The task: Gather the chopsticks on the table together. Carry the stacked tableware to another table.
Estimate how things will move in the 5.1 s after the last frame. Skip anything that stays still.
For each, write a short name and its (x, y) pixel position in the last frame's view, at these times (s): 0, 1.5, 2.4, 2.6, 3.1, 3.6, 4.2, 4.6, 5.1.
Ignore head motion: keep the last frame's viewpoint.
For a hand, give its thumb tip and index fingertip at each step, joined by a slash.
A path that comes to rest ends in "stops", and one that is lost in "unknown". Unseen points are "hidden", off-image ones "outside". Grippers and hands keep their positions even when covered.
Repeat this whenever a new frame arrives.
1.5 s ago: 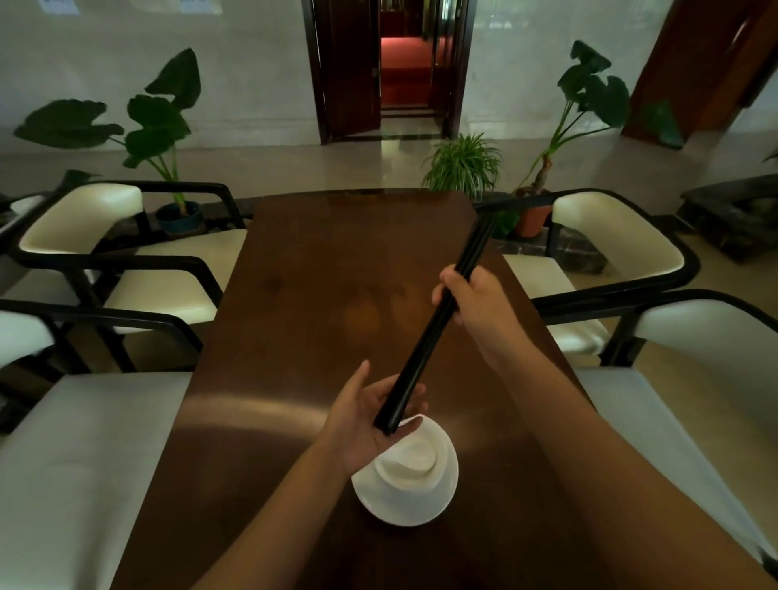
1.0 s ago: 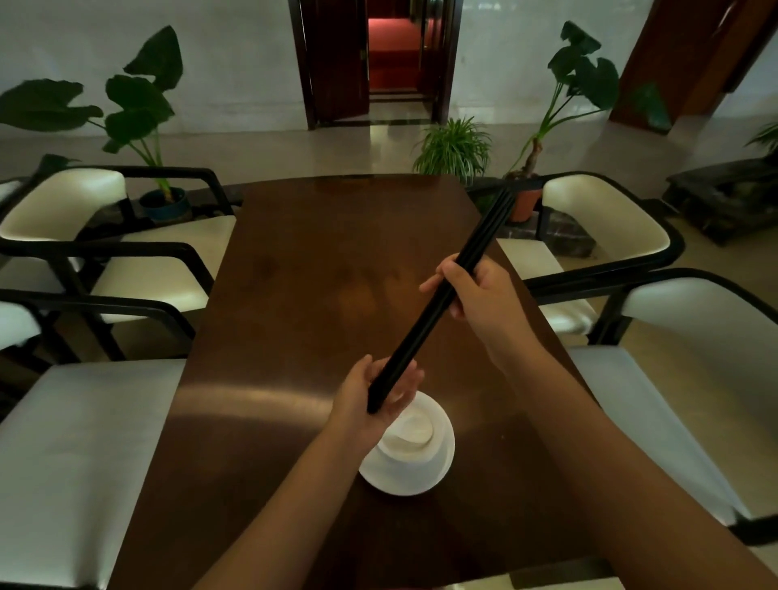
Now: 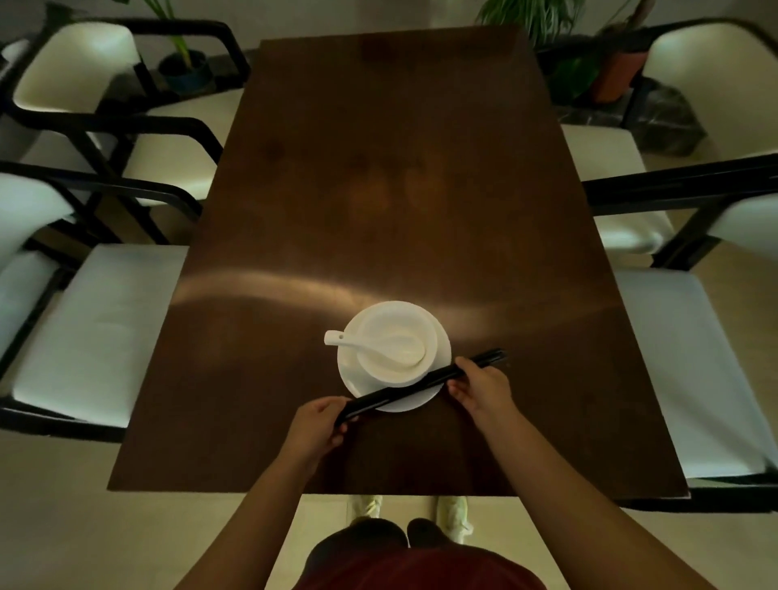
bundle of black chopsticks: (419, 384) (411, 395) (457, 422) (499, 458) outside outside hidden hidden hidden
stack of white ceramic spoons: (374, 347) (373, 341) (420, 378) (468, 411) outside outside hidden hidden hidden
stack of small white bowls: (396, 343) (398, 347) (441, 378) (487, 405) outside outside hidden hidden hidden
stack of white plates: (394, 359) (393, 359) (429, 388) (471, 414) outside outside hidden hidden hidden
left hand: (341, 401)/(356, 404) (374, 308)/(383, 308) (404, 342)/(416, 334) (444, 364)/(454, 352) (719, 527)/(729, 518) outside unknown
right hand: (453, 361)/(459, 367) (424, 397)/(437, 391) (476, 431)/(479, 414) (526, 468)/(526, 447) outside outside unknown

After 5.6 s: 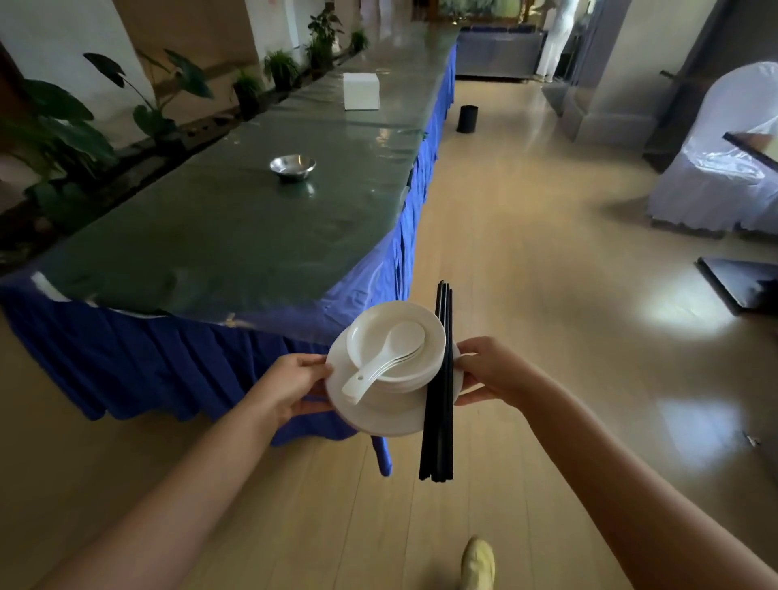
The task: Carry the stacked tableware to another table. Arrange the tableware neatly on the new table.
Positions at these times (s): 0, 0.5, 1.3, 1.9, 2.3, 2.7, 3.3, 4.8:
bundle of black chopsticks: (440, 382) (439, 243) (364, 195) (345, 211) (345, 216) (343, 216) (345, 211) (223, 258)
stack of white ceramic spoons: (384, 359) (397, 246) (342, 212) (338, 236) (340, 242) (333, 240) stops
stack of small white bowls: (396, 347) (417, 214) (350, 174) (336, 195) stops
stack of white plates: (394, 373) (410, 249) (349, 207) (339, 227) stops
left hand: (334, 363)/(348, 359) (375, 254)/(378, 249) (333, 211)/(334, 202) (332, 226)/(327, 228) (330, 230)/(325, 237) (342, 243)/(345, 243) (368, 213)/(370, 212) (253, 264)/(248, 262)
right hand: (458, 360)/(441, 361) (451, 224)/(443, 231) (366, 184)/(360, 188) (344, 203)/(339, 209) (345, 207)/(339, 214) (323, 195)/(323, 201) (319, 200)/(318, 200) (189, 243)/(188, 248)

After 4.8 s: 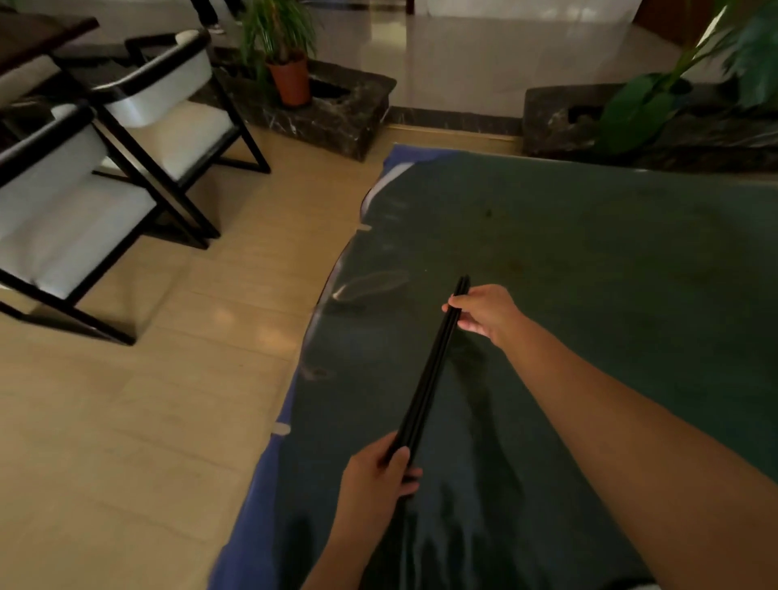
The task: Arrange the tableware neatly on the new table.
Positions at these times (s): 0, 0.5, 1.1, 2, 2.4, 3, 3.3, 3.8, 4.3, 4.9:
bundle of black chopsticks: (430, 371) (412, 356) stops
stack of white ceramic spoons: (644, 589) (644, 589) (644, 589) (644, 589) (644, 589) (644, 589) outside outside (522, 412) (478, 353)
left hand: (400, 447)/(408, 432) (388, 423)/(377, 401) (395, 442)/(387, 402) (393, 443)/(386, 403) (504, 525)/(491, 495) outside outside outside (538, 485)/(561, 489) (471, 386)/(473, 388)
right hand: (449, 302)/(449, 302) (427, 298)/(433, 298) (412, 311)/(429, 301) (422, 305)/(425, 314) (539, 387)/(530, 396) outside outside outside (570, 371)/(548, 366) (496, 315)/(487, 314)

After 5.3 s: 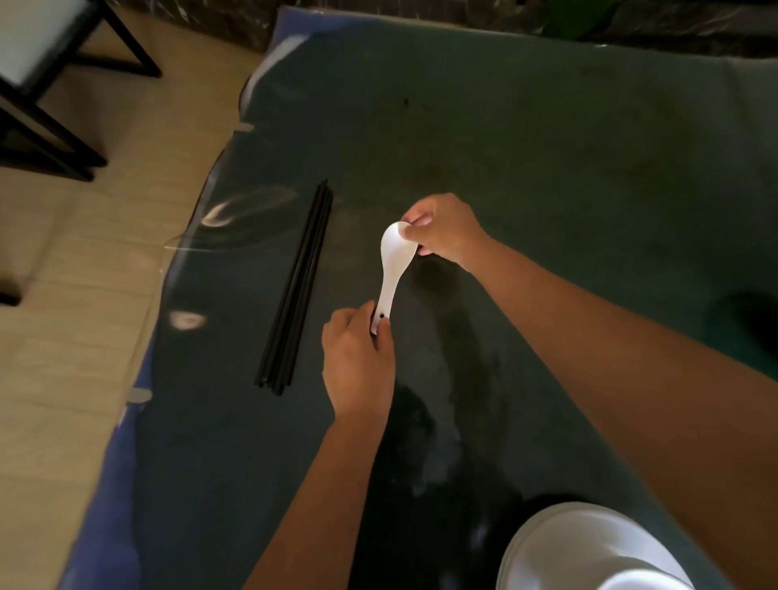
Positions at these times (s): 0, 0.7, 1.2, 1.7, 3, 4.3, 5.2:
stack of small white bowls: (644, 582) (644, 582) outside (633, 575) (505, 282) stops
stack of white plates: (592, 562) (592, 562) (592, 562) (592, 562) (592, 562) (604, 572) (617, 345)
left hand: (379, 317)/(370, 301) outside outside outside (471, 338)/(477, 278) outside/(564, 558) (582, 352)/(570, 327)
right hand: (404, 228)/(404, 222) outside/(689, 586) outside outside/(695, 560) (563, 294)/(557, 260) outside/(720, 578) (713, 378)/(709, 348)

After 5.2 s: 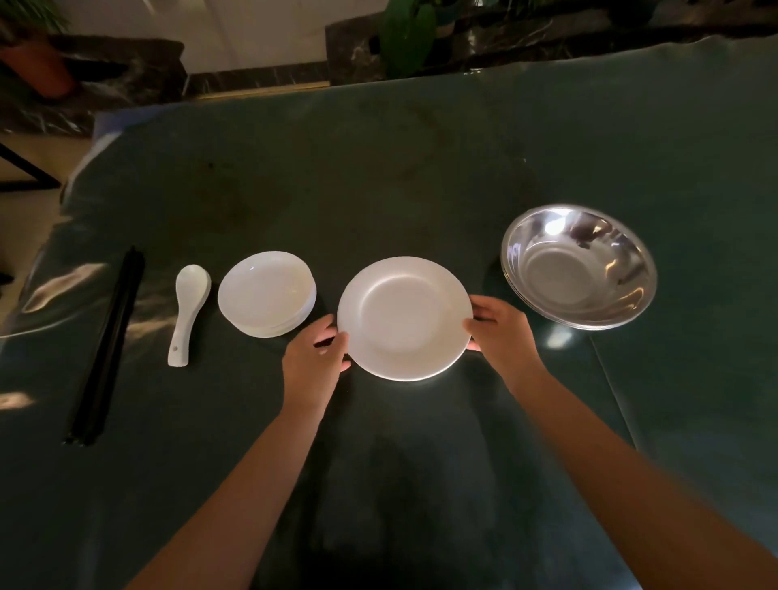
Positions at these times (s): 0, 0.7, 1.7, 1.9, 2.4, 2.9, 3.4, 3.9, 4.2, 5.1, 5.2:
bundle of black chopsticks: (108, 347) (108, 347) (108, 347) (108, 347) (108, 347) (108, 347) (108, 347) (105, 335) (126, 333) (131, 331) (133, 330)
stack of small white bowls: (267, 293) (267, 293) (267, 293) (267, 293) (269, 287) (252, 292) stops
stack of white plates: (405, 319) (405, 316) (409, 267) stops
left hand: (347, 333)/(340, 314) (374, 384)/(381, 364) (211, 312)/(221, 308) (215, 299)/(222, 296) (226, 297)/(235, 284) (181, 367)/(166, 329) (187, 364)/(188, 343) (94, 387)/(83, 357) (118, 390)/(107, 364) (123, 438)/(145, 373) (126, 448)/(151, 379)
right hand: (464, 324)/(460, 300) (438, 380)/(430, 360) (336, 284)/(343, 268) (305, 283)/(316, 272) (309, 285)/(306, 276) (235, 240)/(239, 216) (196, 265)/(191, 267) (122, 284)/(102, 253) (116, 302)/(110, 270) (137, 241)/(131, 236) (142, 239)/(136, 243)

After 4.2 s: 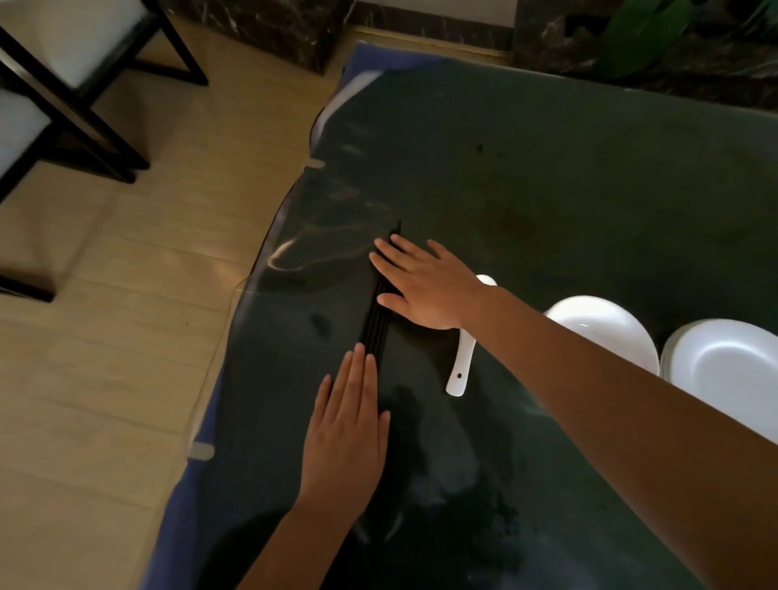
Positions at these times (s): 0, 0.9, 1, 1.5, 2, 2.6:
bundle of black chopsticks: (376, 331) (384, 332) (383, 330) (386, 328) (389, 333) (390, 340)
left hand: (382, 410)/(358, 364) (387, 474)/(407, 396) (388, 486)/(409, 404) (393, 457)/(396, 406) (399, 443)/(390, 363) (399, 414)/(362, 377)
right hand: (379, 294)/(371, 250) (412, 228)/(397, 215) (415, 226)/(395, 222) (414, 228)/(392, 219) (422, 248)/(379, 225) (416, 259)/(388, 254)

